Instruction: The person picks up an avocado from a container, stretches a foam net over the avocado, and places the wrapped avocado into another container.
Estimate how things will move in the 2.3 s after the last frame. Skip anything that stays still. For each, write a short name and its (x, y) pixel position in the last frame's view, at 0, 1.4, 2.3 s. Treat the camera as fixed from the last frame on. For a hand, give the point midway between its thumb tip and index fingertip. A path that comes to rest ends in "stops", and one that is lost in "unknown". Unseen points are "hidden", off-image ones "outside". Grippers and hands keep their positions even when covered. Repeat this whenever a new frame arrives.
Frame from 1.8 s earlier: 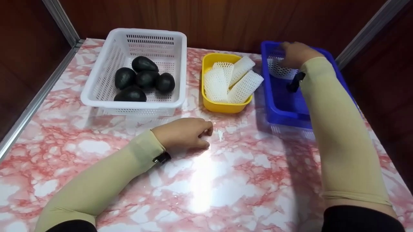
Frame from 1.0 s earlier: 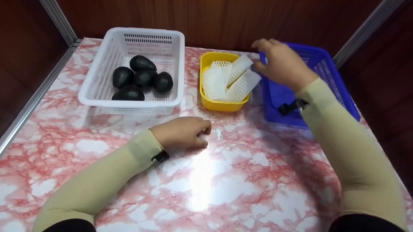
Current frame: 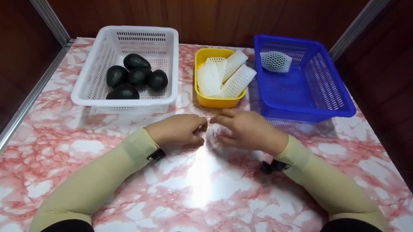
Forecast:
left hand: (206, 134) (210, 129) (173, 46)
right hand: (218, 127) (221, 137) (220, 140)

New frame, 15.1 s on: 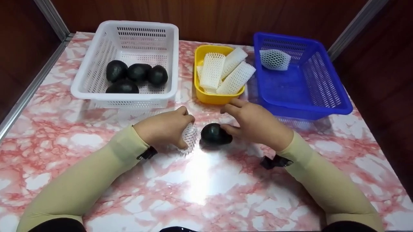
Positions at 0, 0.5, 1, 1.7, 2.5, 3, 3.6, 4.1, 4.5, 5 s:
dark green avocado: (216, 134) (214, 134) (218, 128) (203, 127) (204, 129) (207, 128) (207, 130) (208, 128) (206, 132) (208, 128)
white foam net sleeve: (187, 139) (188, 138) (190, 135) (189, 134) (193, 130) (200, 129) (202, 131) (206, 129) (205, 132) (208, 128)
left hand: (191, 134) (191, 134) (196, 125) (201, 128) (197, 132) (208, 132) (203, 135) (212, 131) (203, 135) (207, 133)
right hand: (224, 119) (210, 132) (213, 126) (206, 126) (211, 129) (215, 128) (218, 129) (219, 126) (220, 129) (225, 127)

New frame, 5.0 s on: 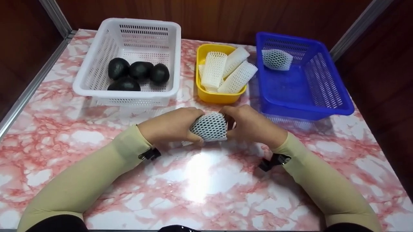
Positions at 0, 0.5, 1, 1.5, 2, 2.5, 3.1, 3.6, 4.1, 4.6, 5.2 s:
dark green avocado: (209, 127) (210, 130) (211, 131) (210, 130) (209, 133) (208, 132) (225, 112) (234, 95) (231, 101) (230, 97) (223, 106)
white foam net sleeve: (209, 127) (212, 130) (213, 131) (209, 130) (207, 133) (206, 132) (222, 111) (232, 93) (229, 99) (228, 96) (218, 105)
left hand: (208, 131) (212, 129) (207, 134) (208, 134) (208, 135) (203, 136) (196, 137) stops
right hand: (226, 126) (229, 128) (233, 119) (210, 129) (207, 133) (209, 131) (226, 108) (237, 84) (233, 91) (236, 87) (224, 107)

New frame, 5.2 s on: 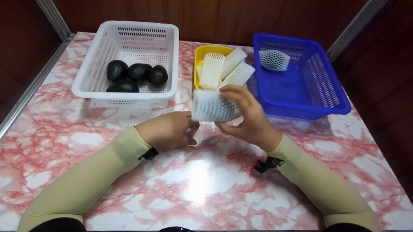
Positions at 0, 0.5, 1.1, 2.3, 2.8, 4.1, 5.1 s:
dark green avocado: (221, 106) (218, 107) (264, 51) (269, 73) stops
white foam net sleeve: (216, 106) (213, 107) (259, 49) (270, 75) stops
left hand: (197, 138) (196, 138) (197, 136) (198, 135) (198, 135) (198, 135) (197, 104)
right hand: (222, 107) (221, 109) (266, 50) (277, 58) (261, 53) (215, 146) (215, 148)

